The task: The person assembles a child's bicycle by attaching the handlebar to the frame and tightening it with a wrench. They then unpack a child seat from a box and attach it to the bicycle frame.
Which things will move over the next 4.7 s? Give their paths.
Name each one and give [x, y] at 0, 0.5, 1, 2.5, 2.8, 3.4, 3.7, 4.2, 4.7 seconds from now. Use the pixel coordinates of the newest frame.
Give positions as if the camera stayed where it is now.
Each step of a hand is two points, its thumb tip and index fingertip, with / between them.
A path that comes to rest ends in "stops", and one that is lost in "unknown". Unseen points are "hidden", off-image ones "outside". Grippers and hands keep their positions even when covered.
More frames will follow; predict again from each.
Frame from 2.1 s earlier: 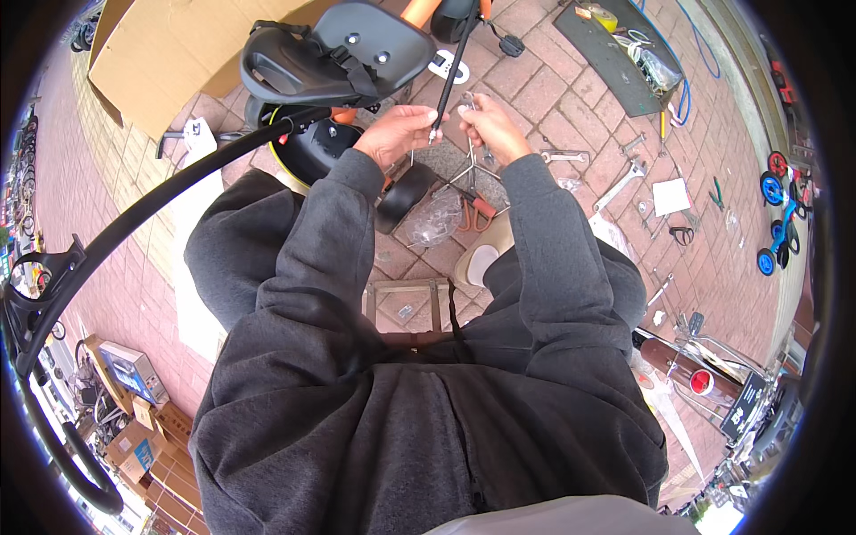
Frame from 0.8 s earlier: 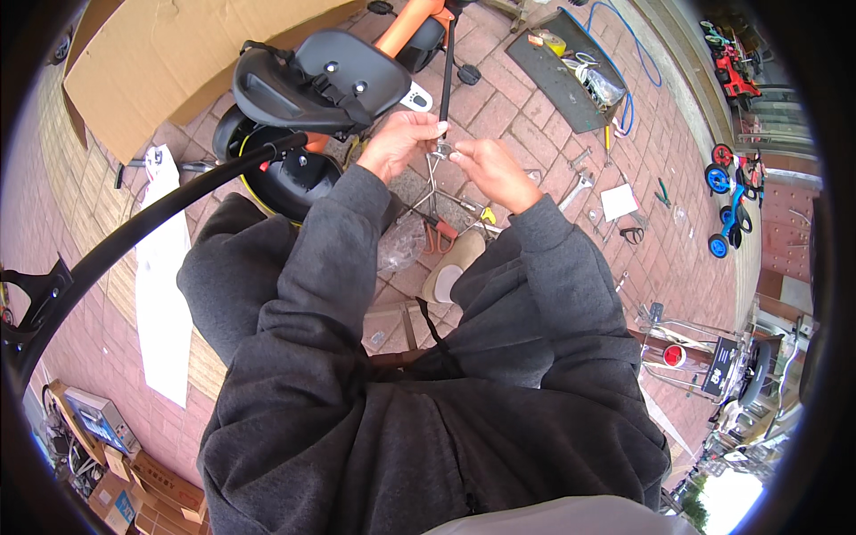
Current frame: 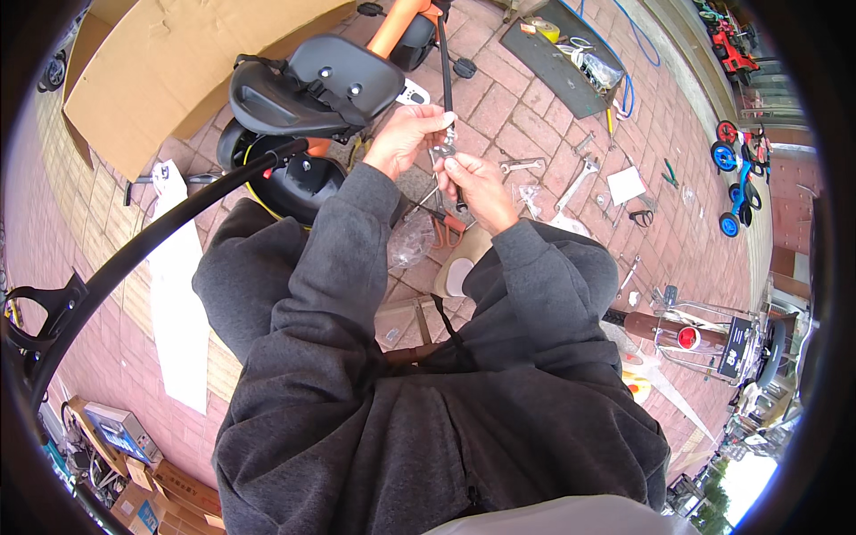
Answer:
small silver open-end wrench: [452, 177] [452, 165] [449, 162] [451, 176] [442, 168] [470, 143] [475, 161] [483, 190] [455, 170]
right hand: [449, 162]/[437, 173] [453, 148]/[438, 152] [449, 147]/[433, 150] [455, 155]/[442, 163] [453, 151]/[437, 154] [469, 149]/[473, 146] [438, 133]/[439, 130] [477, 169]/[467, 176] [459, 157]/[445, 159]

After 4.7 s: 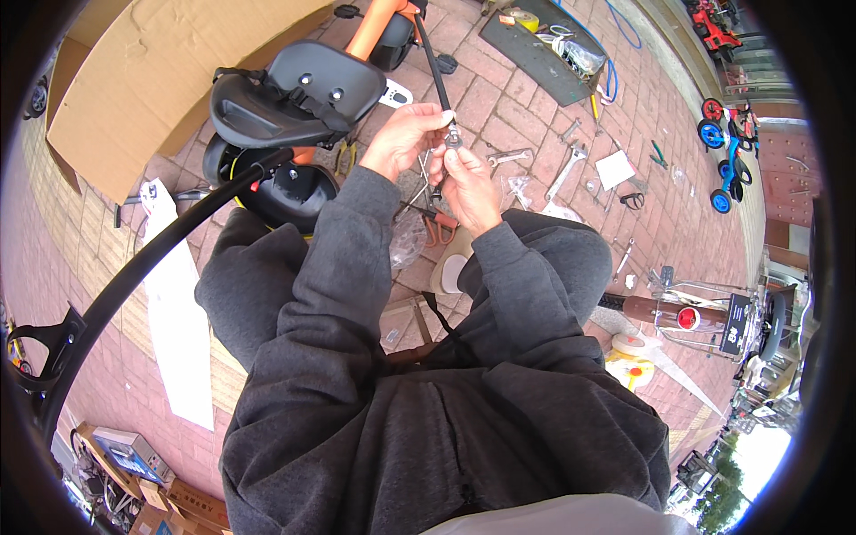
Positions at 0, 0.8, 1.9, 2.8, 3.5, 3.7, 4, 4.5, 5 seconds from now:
small silver open-end wrench: [448, 163] [466, 145] [432, 124] [427, 129] [424, 131] [424, 132] stops
thin black steering rod: [433, 67] [432, 66] [416, 73] [413, 75] stops
small silver bolt with nut: [453, 131] [450, 132] [413, 144] hidden [405, 146] [405, 145] [404, 143] [404, 141] [404, 148]
left hand: [448, 113]/[449, 120] [446, 111]/[444, 119] [415, 130]/[418, 135] [404, 139]/[395, 144] [406, 134]/[401, 145] [403, 137]/[399, 147] [407, 140]/[402, 149] [407, 140]/[404, 147] [410, 149]/[394, 152]
right hand: [450, 150]/[437, 153] [456, 148]/[457, 151] [407, 105]/[407, 113] [402, 109]/[407, 115] [398, 110]/[407, 119] [398, 111]/[407, 120] [399, 110]/[401, 118] [395, 117]/[399, 125] [394, 121]/[403, 127]

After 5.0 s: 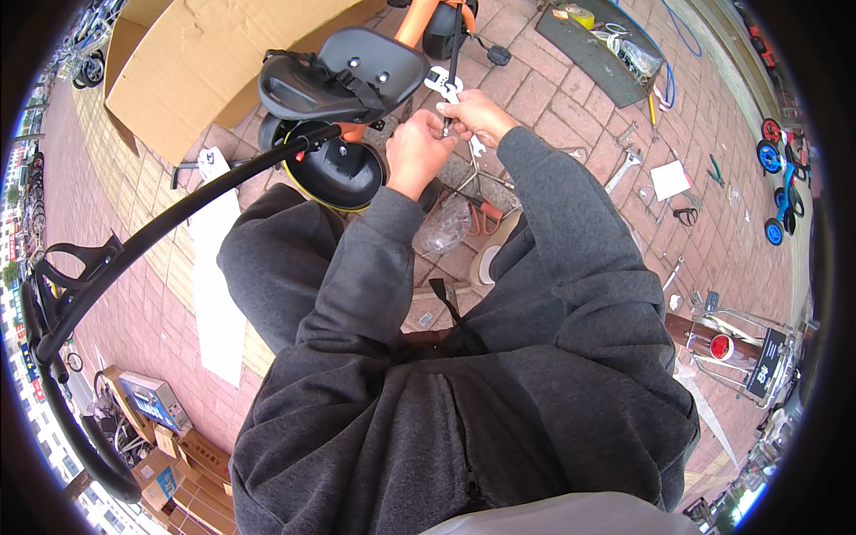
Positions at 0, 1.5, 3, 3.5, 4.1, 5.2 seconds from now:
small silver open-end wrench: [465, 123] [466, 130] [473, 106] [479, 138] [466, 123] [456, 117]
small silver bolt with nut: [445, 131] [445, 128] [461, 135] [462, 130] [455, 131] [431, 146]
left hand: [451, 133]/[436, 135] [449, 134]/[439, 132] [459, 142]/[452, 142] [463, 137]/[455, 139] [453, 138]/[447, 139] [432, 151]/[425, 151]
right hand: [437, 105]/[446, 112] [464, 142]/[462, 148] [477, 116]/[485, 118] [473, 141]/[468, 142] [472, 130]/[470, 121] [434, 102]/[444, 105]

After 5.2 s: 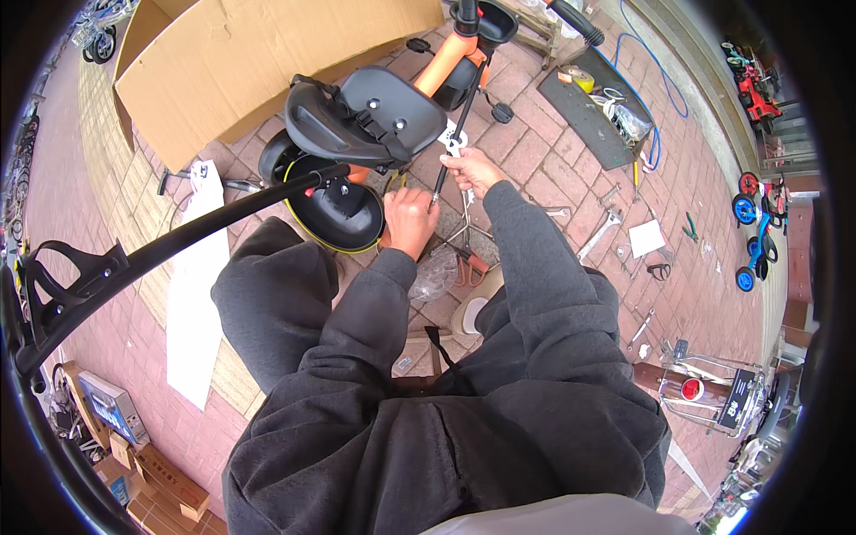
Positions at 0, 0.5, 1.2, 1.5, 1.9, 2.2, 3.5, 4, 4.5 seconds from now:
small silver open-end wrench: [461, 173] [446, 173] [419, 182] [414, 187] [409, 192] [437, 185] hidden hidden hidden
thin black steering rod: [460, 123] [449, 127] [385, 182] [385, 182] [450, 90] [429, 99] [409, 107] [406, 109] [418, 104]
small silver bolt with nut: [435, 198] [417, 194] hidden hidden hidden hidden hidden hidden hidden
left hand: [435, 203]/[429, 202] [421, 196]/[414, 197] [385, 196]/[375, 189] [381, 191]/[375, 185] [379, 174]/[372, 167] [372, 177]/[367, 173] [356, 175]/[352, 173] [349, 180]/[344, 172] [364, 176]/[357, 178]
right hand: [443, 155]/[451, 159] [426, 158]/[433, 160] [413, 149]/[411, 147] [406, 151]/[403, 155] [397, 151]/[393, 155] [439, 150]/[438, 151] unknown

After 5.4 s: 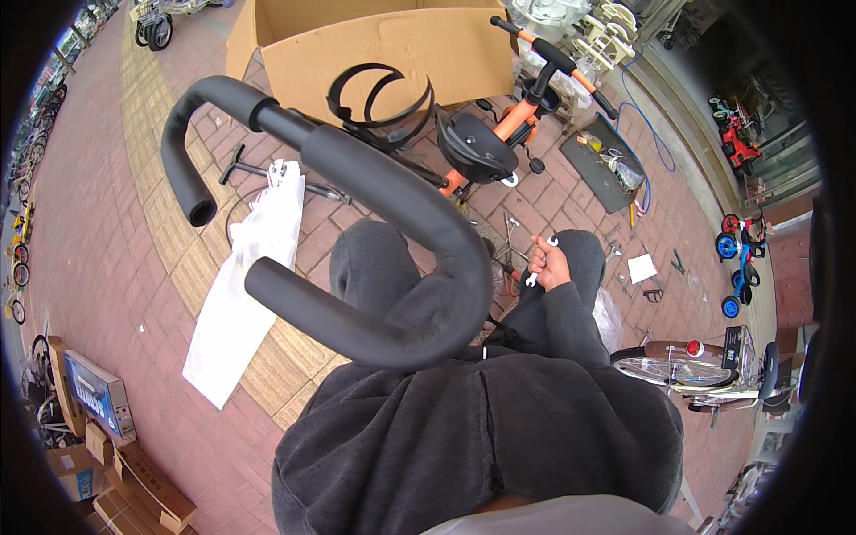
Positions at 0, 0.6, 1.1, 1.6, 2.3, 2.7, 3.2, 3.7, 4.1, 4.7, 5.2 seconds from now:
small silver open-end wrench: [542, 261] [564, 238] [516, 260] [534, 251] [570, 234] [564, 239] [561, 236] [558, 234] [494, 235] [478, 239] [479, 240]
left hand: [482, 259]/[476, 252] [507, 238]/[506, 237] [484, 239]/[484, 242] [416, 160]/[381, 152] [441, 166]/[432, 151] [440, 162]/[434, 165] [357, 166]/[385, 135] [338, 172]/[364, 162] [466, 224]/[486, 227] [435, 208]/[435, 203] [443, 203]/[441, 198]
right hand: [541, 234]/[534, 236] [551, 231]/[544, 237] [523, 233]/[516, 238] [551, 239]/[545, 245] [557, 229]/[549, 237] [553, 232]/[547, 240] [552, 231]/[544, 237] [550, 228]/[546, 233] [491, 216]/[485, 220] [487, 231]/[482, 235] [487, 226]/[485, 225]

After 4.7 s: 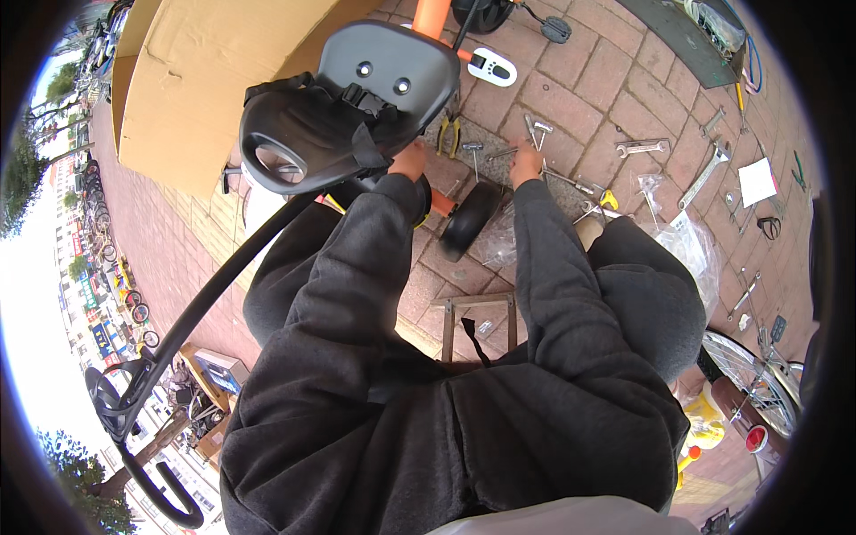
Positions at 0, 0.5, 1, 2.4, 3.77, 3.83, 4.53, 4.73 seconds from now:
thin black steering rod: [464, 27] [454, 34] [451, 80] [443, 56] [430, 83] stops
left hand: [417, 142]/[414, 135] [422, 135]/[415, 130] [429, 148]/[426, 150] [412, 143]/[410, 134] [411, 149]/[411, 134] [411, 149]/[411, 134] [413, 139]/[409, 141] [413, 140]/[409, 142]
right hand: [518, 136]/[511, 143] [506, 139]/[505, 135] [472, 145]/[466, 137] [451, 131]/[443, 127] [418, 131]/[413, 128] stops

